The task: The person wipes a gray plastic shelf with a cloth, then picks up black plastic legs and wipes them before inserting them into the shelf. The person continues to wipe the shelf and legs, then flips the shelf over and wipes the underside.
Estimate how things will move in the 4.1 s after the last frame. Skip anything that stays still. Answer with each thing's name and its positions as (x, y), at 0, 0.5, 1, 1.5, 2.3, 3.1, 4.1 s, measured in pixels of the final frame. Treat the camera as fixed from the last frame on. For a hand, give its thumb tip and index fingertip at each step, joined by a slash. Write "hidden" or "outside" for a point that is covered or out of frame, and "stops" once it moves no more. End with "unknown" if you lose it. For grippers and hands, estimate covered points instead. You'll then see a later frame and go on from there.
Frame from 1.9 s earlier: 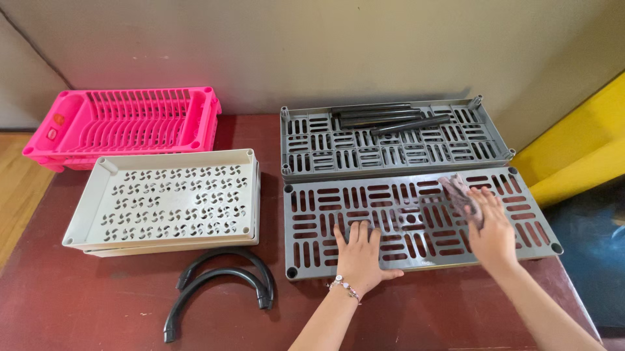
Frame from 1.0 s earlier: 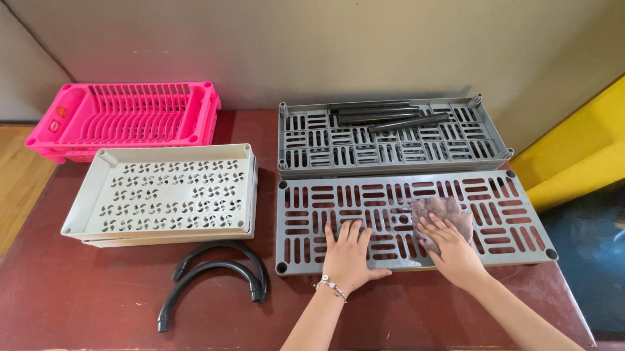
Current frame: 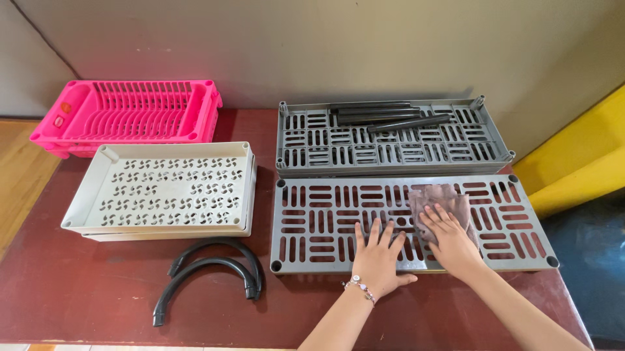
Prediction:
gray-mauve cloth: (441, 214) (439, 216) (439, 211) (439, 209) (444, 213) (455, 225) (453, 219)
right hand: (429, 243)/(420, 213) (428, 245)/(418, 217) (425, 238)/(416, 211) (423, 234)/(418, 205) (432, 240)/(427, 208) (445, 250)/(442, 225) (430, 237)/(434, 213)

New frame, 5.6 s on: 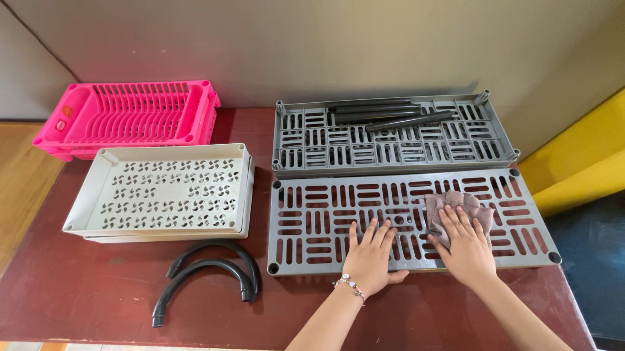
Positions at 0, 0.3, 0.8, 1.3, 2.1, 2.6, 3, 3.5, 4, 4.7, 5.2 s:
gray-mauve cloth: (458, 216) (458, 217) (495, 211) (493, 209) (490, 211) (493, 204) (511, 188) (502, 196) (504, 202) (523, 210) (528, 212)
left hand: (406, 275)/(390, 228) (406, 275)/(390, 229) (404, 273)/(389, 226) (417, 273)/(388, 224) stops
right hand: (431, 239)/(443, 209) (442, 239)/(443, 212) (518, 202)/(507, 198) (464, 228)/(476, 201) (472, 227)/(471, 211) (474, 220)/(476, 204) (496, 207)/(500, 188) (484, 222)/(484, 197) (485, 223)/(485, 204) (513, 231)/(518, 209) (505, 232)/(516, 210)

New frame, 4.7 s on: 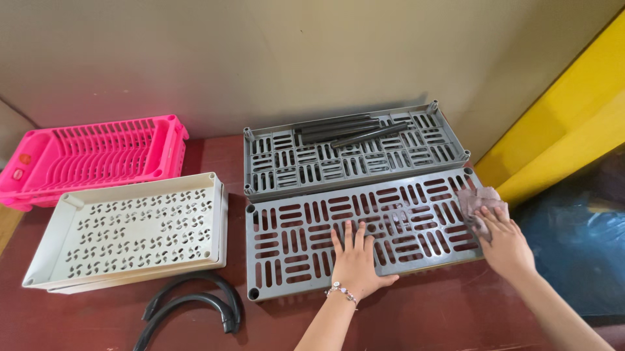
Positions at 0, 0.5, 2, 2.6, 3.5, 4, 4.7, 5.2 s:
gray-mauve cloth: (482, 209) (487, 210) (421, 190) (507, 201) (417, 233) (376, 238) (311, 251) (290, 247)
left hand: (396, 280)/(365, 238) (396, 280)/(366, 239) (396, 279)/(365, 238) (396, 280)/(367, 234) (319, 289)/(296, 250) (303, 295)/(283, 250) (288, 300)/(248, 250) (276, 300)/(236, 246)
right hand: (477, 229)/(478, 208) (471, 230)/(477, 209) (419, 221)/(410, 195) (526, 196)/(519, 193) (397, 253)/(401, 232) (355, 256)/(360, 235) (307, 281)/(303, 254) (286, 279)/(278, 250)

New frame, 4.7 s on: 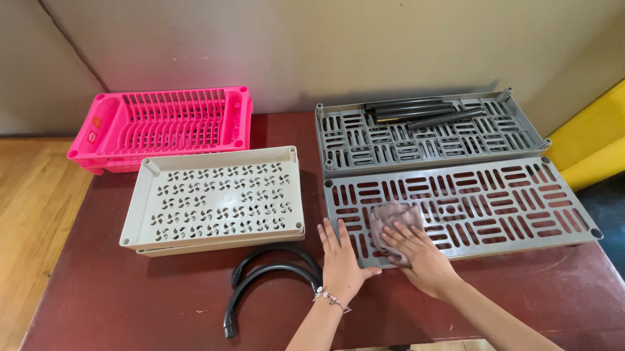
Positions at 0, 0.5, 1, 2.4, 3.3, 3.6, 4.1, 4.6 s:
gray-mauve cloth: (396, 228) (379, 223) (366, 220) (449, 221) (456, 210) (455, 208) (456, 209) (470, 210)
black plastic tube leg: (445, 118) (445, 118) (445, 118) (445, 118) (445, 118) (445, 118) (452, 124) (449, 131)
left hand: (380, 273)/(337, 222) (370, 272)/(326, 218) (367, 270)/(324, 221) (339, 227)/(325, 213) (414, 179)/(411, 163) (417, 182)/(414, 170) (425, 144)/(422, 124) (437, 146)/(430, 141)
right hand: (393, 257)/(387, 231) (374, 254)/(366, 224) (363, 248)/(354, 222) (462, 254)/(447, 219) (477, 234)/(467, 209) (475, 232)/(465, 208) (475, 234)/(465, 208) (483, 210)/(481, 219)

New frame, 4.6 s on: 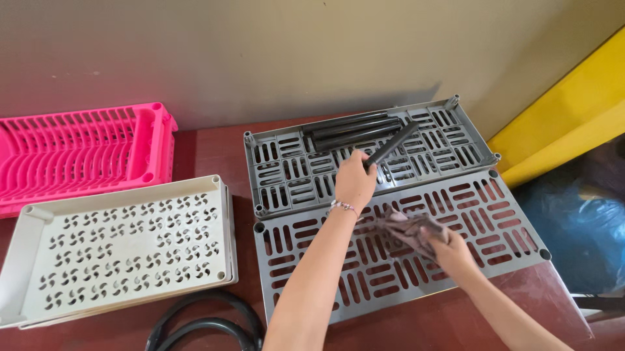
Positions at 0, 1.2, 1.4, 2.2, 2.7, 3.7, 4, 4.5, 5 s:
gray-mauve cloth: (412, 232) (393, 264) (436, 237) (441, 235) (440, 233) (387, 255) (442, 225) (428, 238) (388, 255)
black plastic tube leg: (387, 148) (402, 249) (400, 252) (400, 248) (397, 248) (403, 247) (402, 249) (404, 254) (404, 249)
left hand: (372, 168)/(365, 162) (370, 278)/(365, 269) (375, 278)/(368, 267) (371, 272)/(366, 262) (368, 272)/(359, 261) (364, 270)/(361, 264) (370, 273)/(363, 268) (370, 276)/(365, 275) (368, 275)/(359, 268)
right hand: (424, 233)/(424, 241) (401, 301)/(378, 264) (430, 259)/(421, 225) (427, 257)/(422, 220) (435, 257)/(425, 218) (396, 289)/(371, 251) (439, 248)/(432, 211) (427, 260)/(414, 226) (397, 284)/(374, 245)

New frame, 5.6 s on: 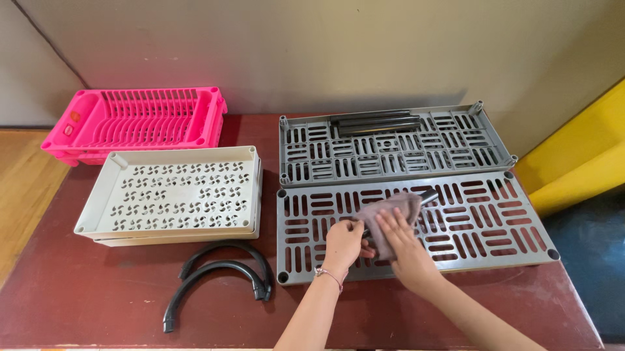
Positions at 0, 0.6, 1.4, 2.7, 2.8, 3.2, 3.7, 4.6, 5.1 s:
gray-mauve cloth: (391, 220) (396, 219) (386, 208) stops
black plastic tube leg: (395, 212) (394, 213) (337, 182) (273, 157) stops
left hand: (361, 221)/(367, 231) (369, 224)/(374, 242) (312, 223)/(310, 217) (279, 199)/(276, 180) (280, 199)/(278, 180) (282, 201)/(277, 180) (293, 223)/(274, 203) (328, 215)/(312, 190) (330, 190)/(328, 175)
right hand: (399, 258)/(382, 216) (398, 259)/(388, 215) (352, 202)/(351, 179) (267, 168)/(277, 164) (265, 167)/(280, 165) (267, 167)/(270, 152) (386, 168)/(396, 152) (479, 189)/(483, 161) (477, 184)/(474, 167)

